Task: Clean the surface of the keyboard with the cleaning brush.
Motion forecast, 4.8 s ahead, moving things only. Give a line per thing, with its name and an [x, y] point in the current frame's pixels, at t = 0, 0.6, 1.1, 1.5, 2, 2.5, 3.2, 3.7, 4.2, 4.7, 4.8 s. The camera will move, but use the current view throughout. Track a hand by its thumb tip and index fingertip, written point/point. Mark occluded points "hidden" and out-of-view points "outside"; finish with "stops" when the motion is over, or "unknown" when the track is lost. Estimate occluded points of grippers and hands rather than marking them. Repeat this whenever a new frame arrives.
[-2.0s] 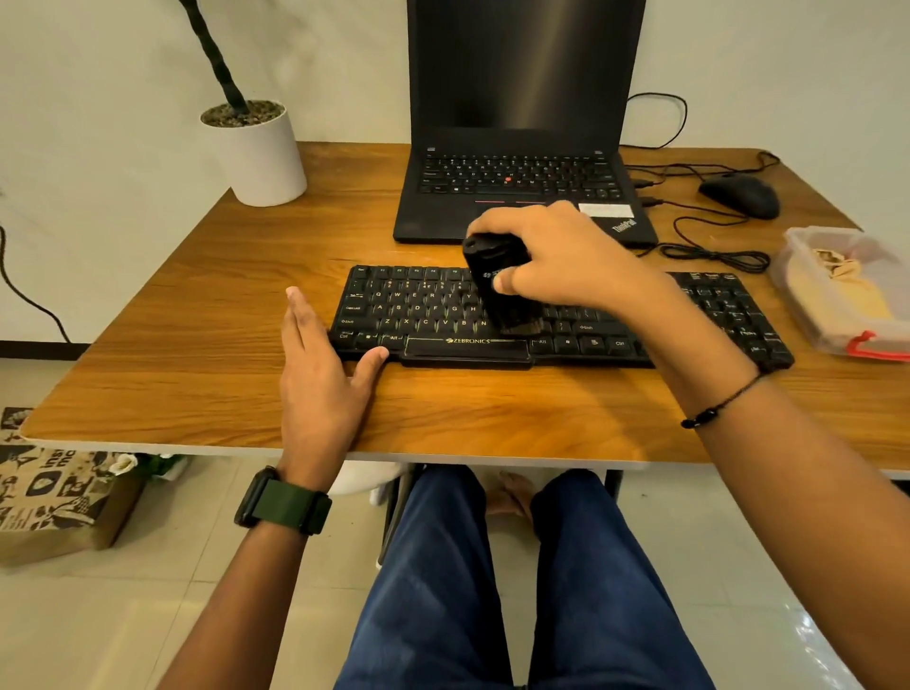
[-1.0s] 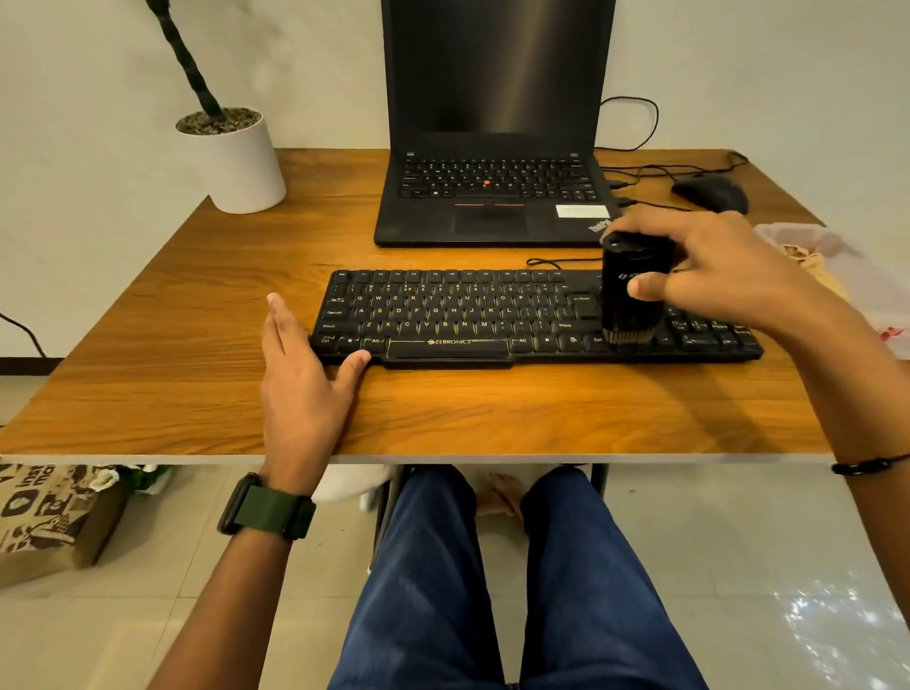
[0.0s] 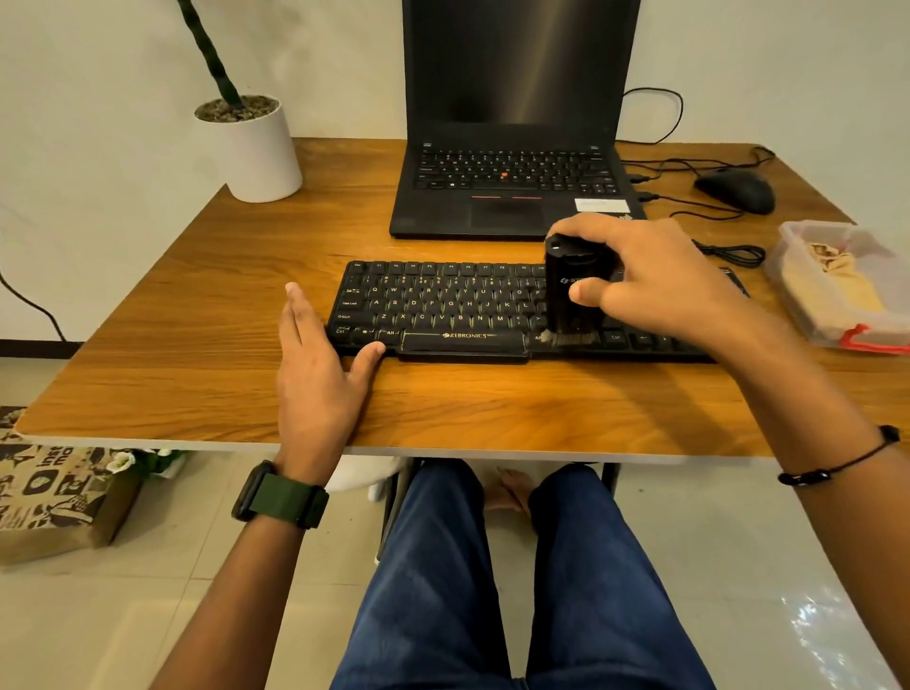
black cleaning brush: [576, 289] [425, 289] [434, 288] [474, 283] [355, 283] [387, 284] [319, 255] [327, 280] [356, 218] [352, 242] [345, 220]
left hand: [380, 337]/[286, 272] [379, 337]/[286, 273] [377, 335]/[285, 271] [375, 335]/[282, 271] [373, 342]/[287, 271] [369, 343]/[281, 273] [368, 341]/[268, 273] stops
right hand: [565, 282]/[539, 222] [416, 279]/[388, 221] [427, 280]/[400, 223] [465, 271]/[431, 221] [341, 268]/[315, 214] [378, 272]/[343, 219] [307, 246]/[297, 190] [314, 269]/[294, 218] [353, 222]/[338, 177] [326, 208]/[328, 173] [324, 185]/[325, 147]

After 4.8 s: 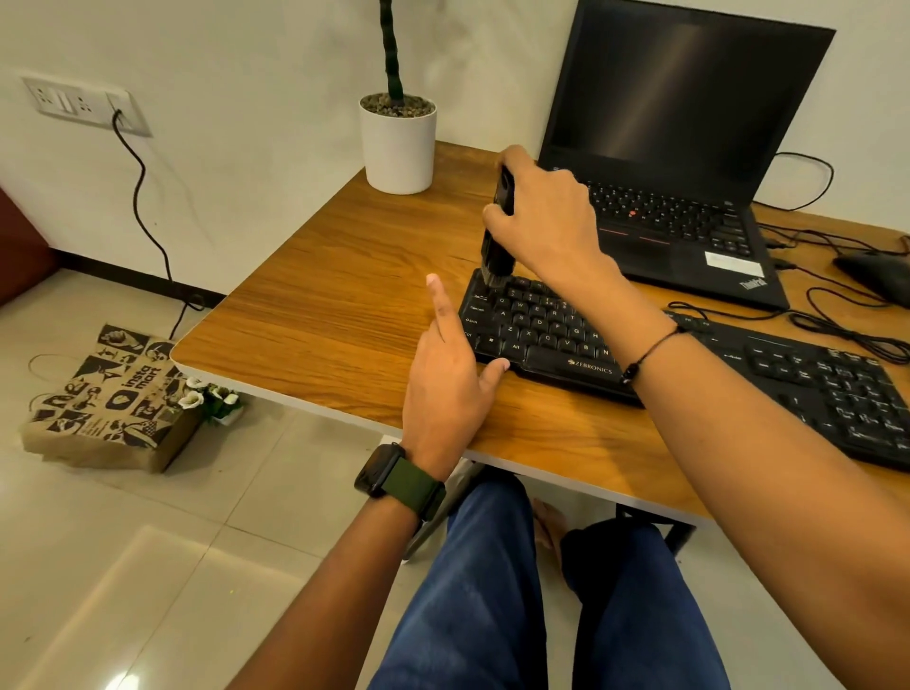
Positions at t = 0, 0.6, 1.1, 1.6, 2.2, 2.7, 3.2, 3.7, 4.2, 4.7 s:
black cleaning brush: [500, 230] [521, 287] [522, 261] [550, 243] [536, 301] [562, 236] [568, 298] [578, 242] [587, 306] [596, 251]
left hand: [510, 353]/[426, 266] [508, 351]/[424, 265] [510, 353]/[426, 266] [511, 353]/[427, 265] [510, 352]/[430, 265] [547, 374]/[464, 265] [552, 376]/[464, 276] [604, 384]/[520, 282] stops
right hand: [494, 195]/[501, 159] [499, 237]/[496, 204] [516, 213]/[525, 197] [540, 192]/[547, 162] [525, 248]/[530, 231] [560, 190]/[571, 166] [554, 249]/[553, 221] [577, 195]/[583, 171] [576, 252]/[575, 231] [601, 201]/[606, 181]

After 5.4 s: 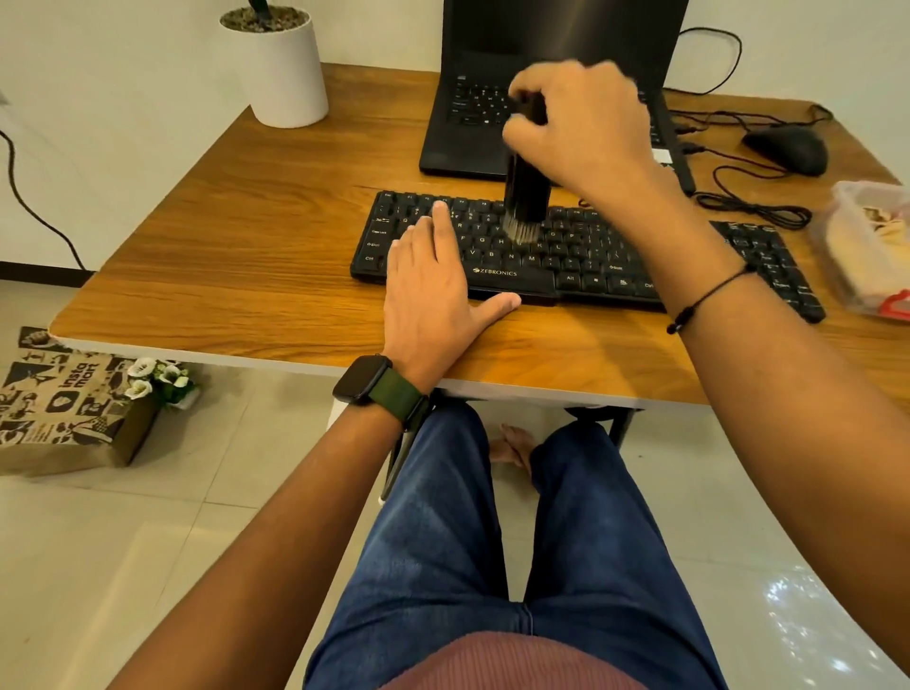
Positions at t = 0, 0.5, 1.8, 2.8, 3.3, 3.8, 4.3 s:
black cleaning brush: [528, 169] [517, 185] [559, 221] [581, 223] [569, 160] [597, 223] [613, 152]
left hand: [519, 288]/[434, 195] [549, 284]/[456, 206] [568, 288]/[487, 206] [586, 291]/[509, 209] [616, 292]/[542, 205] [617, 293]/[543, 204] [636, 286]/[559, 202]
right hand: [514, 110]/[509, 79] [504, 133]/[505, 115] [540, 169]/[532, 134] [566, 169]/[554, 140] [556, 117]/[556, 71] [586, 167]/[575, 135] [613, 94]/[611, 54]

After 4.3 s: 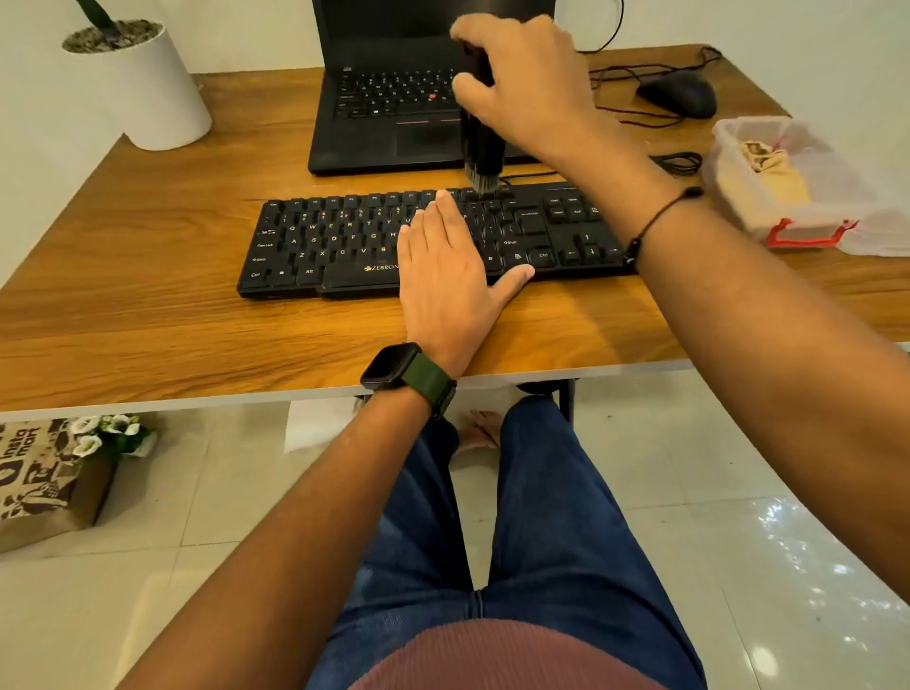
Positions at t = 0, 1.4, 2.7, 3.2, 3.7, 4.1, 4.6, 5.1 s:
black cleaning brush: [482, 125] [491, 157] [531, 206] [550, 134] [576, 215] [599, 114] [585, 188] [616, 123]
left hand: [530, 258]/[438, 184] [551, 251]/[465, 185] [558, 263]/[482, 186] [557, 264]/[483, 186] [555, 267]/[485, 188] [623, 254]/[552, 169] [619, 255]/[542, 179] [647, 253]/[574, 168]
right hand: [462, 65]/[457, 22] [469, 104]/[469, 70] [508, 139]/[501, 114] [540, 80]/[545, 46] [555, 160]/[543, 126] [586, 61]/[585, 22] [561, 135]/[550, 113] [605, 68]/[599, 38]

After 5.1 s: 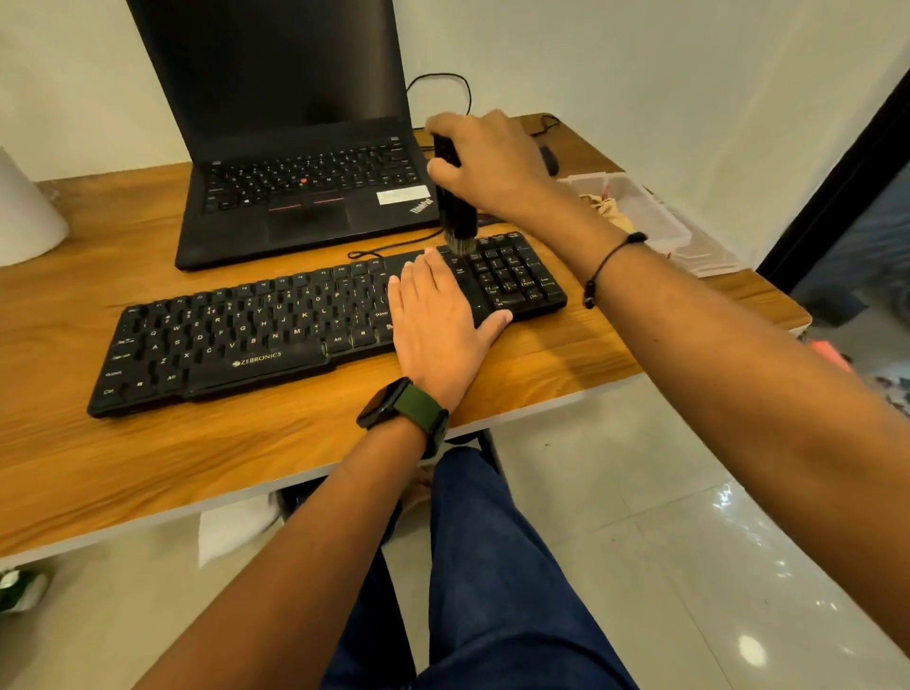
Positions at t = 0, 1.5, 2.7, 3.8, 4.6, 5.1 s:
black cleaning brush: [455, 198] [496, 257] [523, 256] [552, 237] [558, 253] [525, 196]
left hand: [506, 305]/[427, 240] [520, 307]/[446, 244] [520, 305]/[453, 243] [553, 302]/[483, 236] stops
right hand: [431, 156]/[424, 130] [475, 209]/[462, 177] [504, 204]/[491, 175] [535, 188]/[524, 152] [537, 211]/[524, 182] [512, 156]/[509, 133]

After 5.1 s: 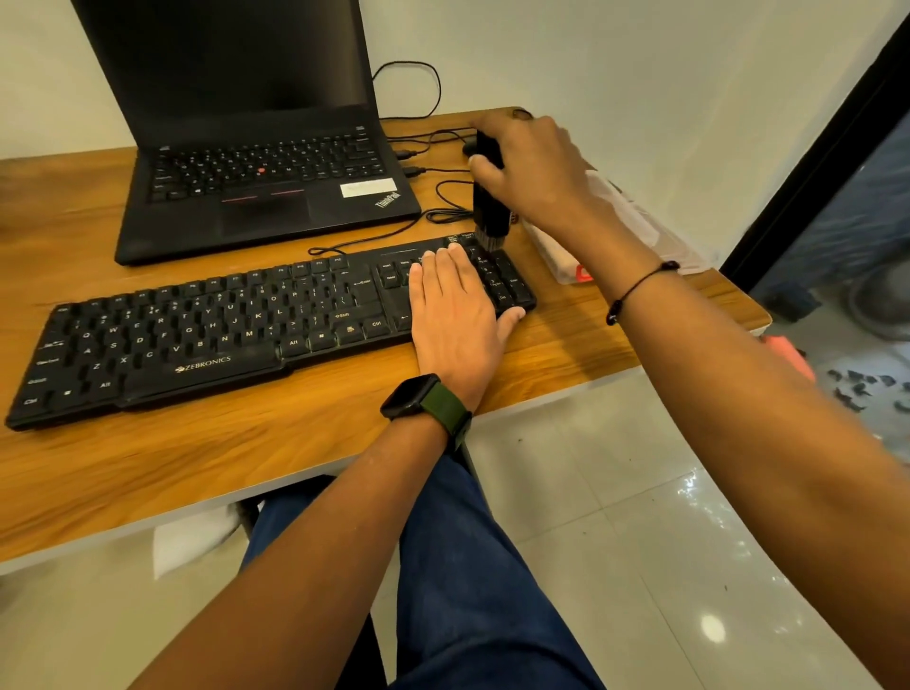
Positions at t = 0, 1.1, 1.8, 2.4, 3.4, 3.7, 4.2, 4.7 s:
black cleaning brush: [492, 192] [452, 196] [471, 193] [473, 210] [451, 232] [514, 224] [511, 243] [505, 263]
left hand: [519, 299]/[448, 233] [515, 298]/[449, 233] [507, 298]/[446, 234] [478, 325]/[489, 306] [468, 341]/[476, 332] [466, 340]/[474, 332] [466, 347]/[472, 336] [476, 341]/[473, 341]
right hand: [478, 150]/[475, 126] [441, 177]/[409, 153] [470, 180]/[436, 158] [476, 200]/[444, 175] [455, 222]/[422, 193] [515, 218]/[478, 187] [511, 236]/[474, 201] [505, 255]/[468, 216]

